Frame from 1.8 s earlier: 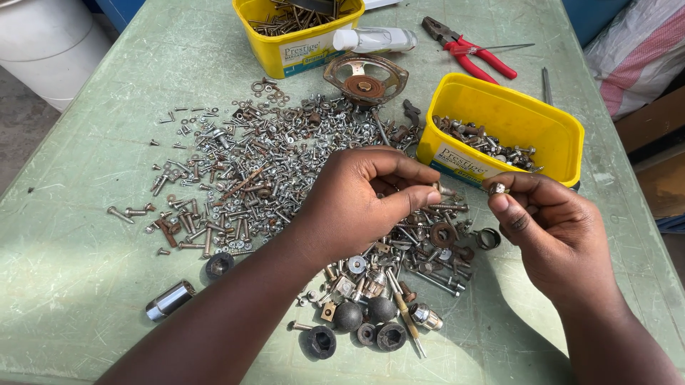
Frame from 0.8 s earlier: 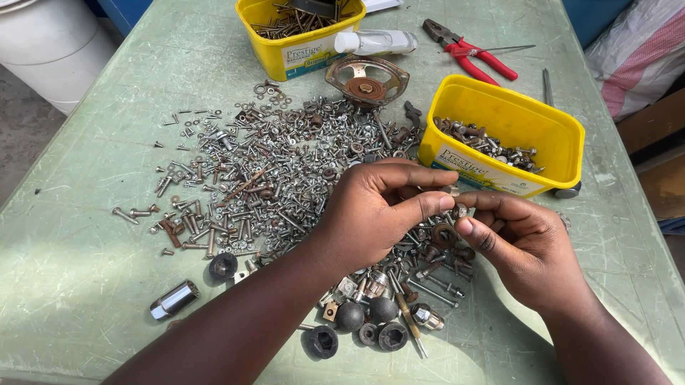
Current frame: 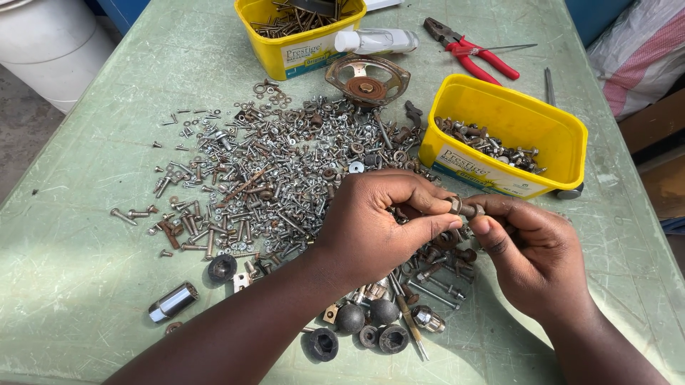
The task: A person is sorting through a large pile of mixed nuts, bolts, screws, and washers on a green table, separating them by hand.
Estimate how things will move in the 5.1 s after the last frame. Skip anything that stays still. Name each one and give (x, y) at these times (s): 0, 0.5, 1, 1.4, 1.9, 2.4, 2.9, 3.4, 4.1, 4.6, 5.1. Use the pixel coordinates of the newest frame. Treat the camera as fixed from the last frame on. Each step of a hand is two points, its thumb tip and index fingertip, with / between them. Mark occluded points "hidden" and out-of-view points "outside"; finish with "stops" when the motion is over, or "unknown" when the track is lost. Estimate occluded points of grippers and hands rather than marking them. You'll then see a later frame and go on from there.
short thick hex bolt: (463, 207) (461, 206) (455, 201) (439, 201) (455, 212) (458, 215) (459, 219) (456, 209) (455, 205) (457, 209) (460, 219)
dull hex nut: hidden hidden hidden hidden (466, 207) (473, 213) (473, 218) (473, 214) (473, 209) (472, 211) (474, 221)
left hand: (459, 222)/(450, 214) (457, 219)/(447, 208) (454, 211)/(443, 202) (442, 215)/(443, 151) (460, 232)/(454, 202) (458, 232)/(458, 201) (458, 235)/(455, 205) (457, 226)/(453, 197) (455, 222)/(451, 193) (458, 224)/(452, 197) (461, 234)/(456, 207)
right hand: (477, 221)/(464, 209) (470, 228)/(471, 206) (489, 204)/(479, 186) (439, 249)/(437, 237) (484, 215)/(470, 209) (475, 232)/(464, 204) (480, 225)/(475, 235) (481, 202)/(473, 211) (476, 219)/(461, 200) (472, 222)/(470, 204) (484, 222)/(458, 230)

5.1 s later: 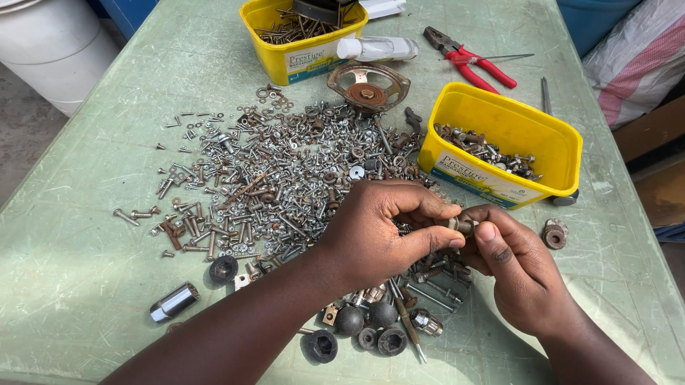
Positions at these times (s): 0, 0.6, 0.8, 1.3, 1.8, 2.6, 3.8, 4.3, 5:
short thick hex bolt: (460, 225) (461, 240) (460, 253) hidden hidden (451, 237) hidden (466, 222) (469, 222)
small shiny hex nut: hidden hidden hidden hidden hidden (353, 221) (470, 251) (448, 218) (452, 223)
left hand: (462, 239)/(457, 213) (459, 223)/(410, 262) (452, 218)/(415, 272) (443, 214)/(419, 268) (449, 205)/(416, 260) (344, 232)/(349, 224) (483, 267)/(453, 257) (458, 234)/(457, 179) (460, 227)/(467, 216)
right hand: (484, 228)/(458, 236) (469, 251)/(467, 229) (468, 267)/(463, 243) (463, 253)/(453, 272) (445, 248)/(440, 255) (453, 250)/(457, 228) (488, 228)/(470, 242) (471, 237)/(471, 215) (467, 235)/(475, 218)

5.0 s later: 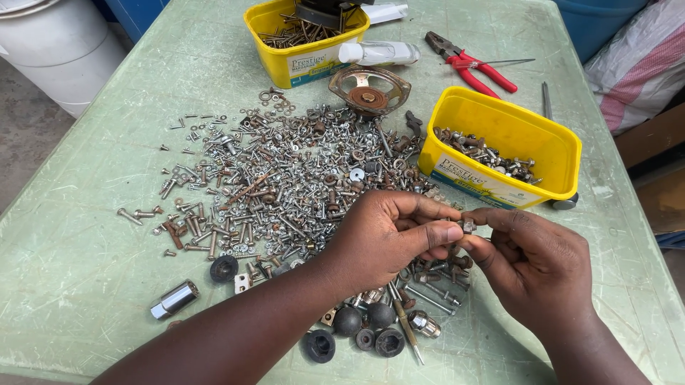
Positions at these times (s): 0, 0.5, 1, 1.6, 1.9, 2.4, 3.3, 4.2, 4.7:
short thick hex bolt: (467, 226) (468, 229) (477, 237) (466, 229) (463, 226) (465, 225) (469, 225) (471, 232) (472, 234)
small shiny hex nut: (450, 226) (452, 230) (460, 240) (446, 228) hidden hidden hidden hidden hidden
rusty hex nut: hidden hidden hidden hidden hidden hidden (447, 230) (455, 234) (460, 236)
left hand: (458, 230)/(465, 219) (449, 239)/(462, 215) (456, 246)/(470, 224) (441, 236)/(443, 225) (429, 221)/(425, 226) (338, 209)/(325, 186) (438, 221)/(451, 218) (446, 227)/(456, 223) (450, 229)/(458, 225)
right hand: (465, 239)/(473, 222) (465, 242)/(465, 229) (476, 250)/(462, 234) (465, 243)/(456, 231) (465, 244)/(468, 223) (467, 239)/(469, 230) (471, 244)/(468, 212) (500, 234)/(454, 242) (469, 248)/(461, 230)

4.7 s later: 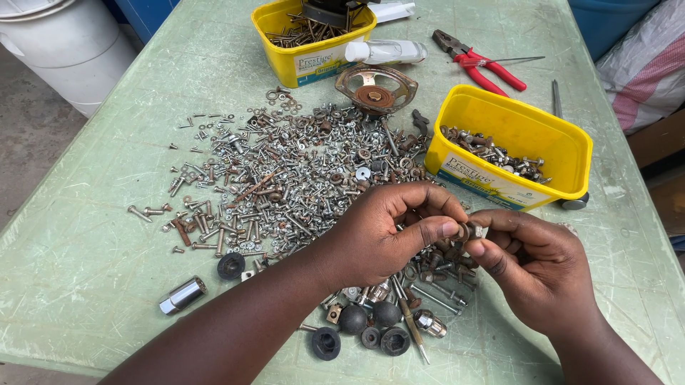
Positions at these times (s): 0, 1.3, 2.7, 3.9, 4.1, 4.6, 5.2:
short thick hex bolt: (476, 231) (473, 249) hidden hidden hidden hidden (518, 280)
rusty hex nut: (463, 232) (457, 249) hidden hidden hidden hidden hidden
left hand: (453, 225)/(462, 221) (449, 240)/(461, 239) (312, 139)/(310, 147) (429, 210)/(419, 182) (418, 207)/(416, 193) (483, 250)/(504, 226) (461, 258)/(458, 246)
right hand: (472, 245)/(465, 226) (469, 260)/(472, 241) (506, 218)/(489, 207) (516, 205)/(495, 207) (487, 235)/(479, 222) (523, 250)/(524, 243) (511, 291)/(510, 271)

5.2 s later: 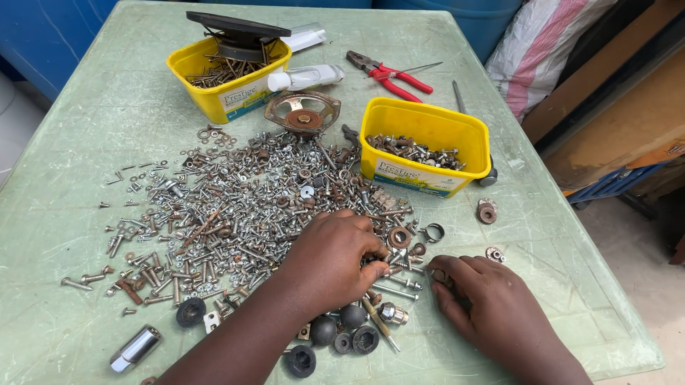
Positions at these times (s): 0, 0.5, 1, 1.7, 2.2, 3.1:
chrome socket: (136, 349) (136, 349) (113, 316) (25, 373) hidden hidden
short thick hex bolt: (440, 275) (457, 229) (465, 239) (472, 250) (477, 257) hidden
left hand: (387, 268)/(384, 256) (387, 262)/(390, 257) (392, 261)/(373, 258) (384, 244)/(385, 233) (153, 263)/(132, 227) (99, 340)/(141, 303)
right hand: (435, 287)/(431, 269) (438, 257)/(425, 235) (485, 241)/(490, 233) (433, 251)/(434, 235) (486, 242)/(485, 230) (424, 279)/(425, 266)

